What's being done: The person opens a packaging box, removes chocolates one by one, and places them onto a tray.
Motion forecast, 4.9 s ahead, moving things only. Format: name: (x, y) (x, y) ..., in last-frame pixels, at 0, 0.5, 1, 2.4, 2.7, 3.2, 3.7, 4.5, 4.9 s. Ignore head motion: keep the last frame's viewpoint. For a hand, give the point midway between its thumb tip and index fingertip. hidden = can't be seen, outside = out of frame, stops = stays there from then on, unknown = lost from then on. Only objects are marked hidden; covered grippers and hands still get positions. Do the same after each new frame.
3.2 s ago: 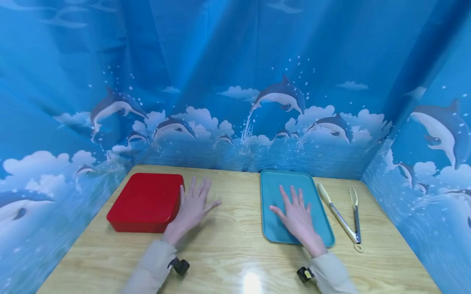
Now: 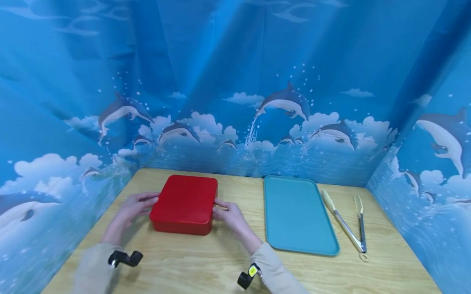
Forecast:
red compartment box: (182, 229) (196, 228) (208, 228) (235, 228) (236, 224) stops
red square lid: (185, 198) (199, 198) (212, 198) (239, 197) (239, 197) (239, 197) (241, 196) (241, 187) (240, 184)
right hand: (213, 205) (227, 204) (239, 204) (266, 202) (267, 201) (267, 201) (268, 198) (270, 189) (269, 186)

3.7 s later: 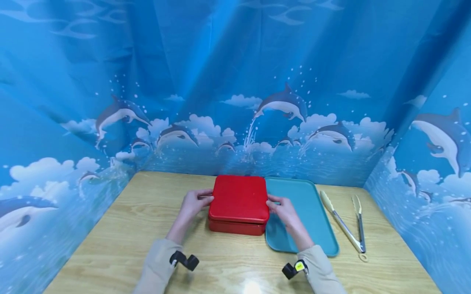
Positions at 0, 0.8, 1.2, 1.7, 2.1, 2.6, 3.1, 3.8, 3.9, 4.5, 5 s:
red square lid: (240, 198) (240, 189) (239, 186) (243, 185) (242, 183) (244, 184) (242, 193) (233, 197) (228, 196) (187, 200) (167, 211)
left hand: (211, 194) (210, 185) (210, 182) (211, 179) (209, 179) (211, 179) (212, 184) (204, 189) (199, 189) (159, 192) (139, 203)
right hand: (267, 200) (269, 190) (268, 187) (273, 184) (273, 185) (274, 183) (270, 189) (262, 192) (257, 191) (218, 195) (195, 208)

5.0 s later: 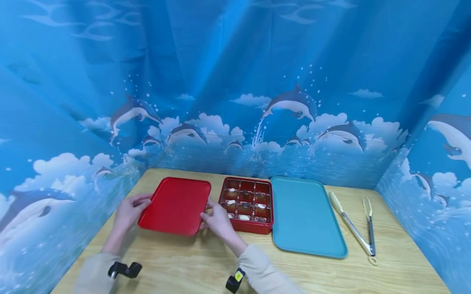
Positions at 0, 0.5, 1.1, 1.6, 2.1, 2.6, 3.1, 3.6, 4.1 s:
red square lid: (176, 206) (176, 217) stops
left hand: (150, 199) (149, 209) (148, 211) (153, 208) (183, 186) (217, 185) (226, 193) stops
right hand: (203, 205) (200, 220) (196, 223) (199, 220) (230, 193) (282, 180) (333, 194) (353, 208) (355, 220)

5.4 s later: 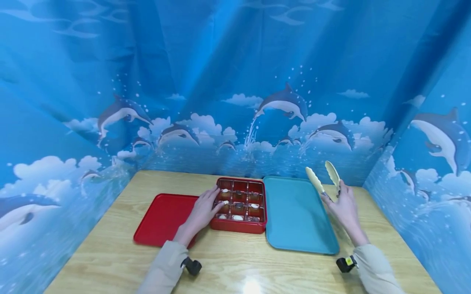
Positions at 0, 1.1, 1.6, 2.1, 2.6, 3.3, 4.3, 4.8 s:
metal tongs with cream tips: (333, 198) (287, 180) (274, 172) (258, 165) (237, 159) (229, 166) (265, 167) (302, 166)
white oval chocolate: (225, 190) (225, 190) (225, 190) (225, 190) (225, 190) hidden (232, 178) (265, 170)
right hand: (333, 188) (274, 174) (257, 168) (239, 170) (227, 171) (224, 180) (249, 170) (281, 166)

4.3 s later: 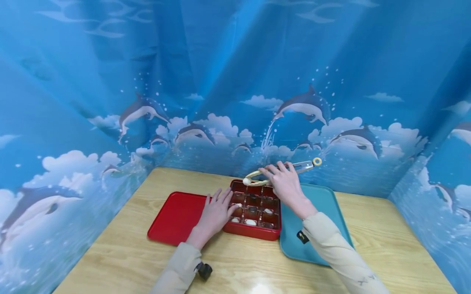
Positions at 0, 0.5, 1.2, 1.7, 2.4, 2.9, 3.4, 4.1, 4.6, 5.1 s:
metal tongs with cream tips: (282, 172) (322, 174) (324, 185) (326, 183) (302, 171) (279, 166) (264, 168) (267, 170) (265, 172) (273, 169)
white oval chocolate: (247, 181) (282, 175) (291, 190) stops
right hand: (264, 174) (299, 171) (306, 187) (302, 181) (280, 172) (263, 174) (256, 181) (258, 181) (256, 183) (260, 179)

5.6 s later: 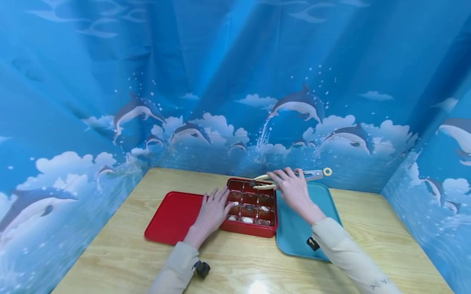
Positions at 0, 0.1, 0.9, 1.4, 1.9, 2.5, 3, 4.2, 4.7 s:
metal tongs with cream tips: (291, 178) (295, 179) (338, 185) (339, 185) (341, 188) (327, 180) (302, 170) (284, 173) (280, 172)
dark oval chocolate: (252, 184) (255, 183) (297, 184) (302, 190) stops
right hand: (272, 178) (275, 178) (316, 181) (318, 187) (317, 185) (303, 178) (281, 175) (271, 185) (270, 185)

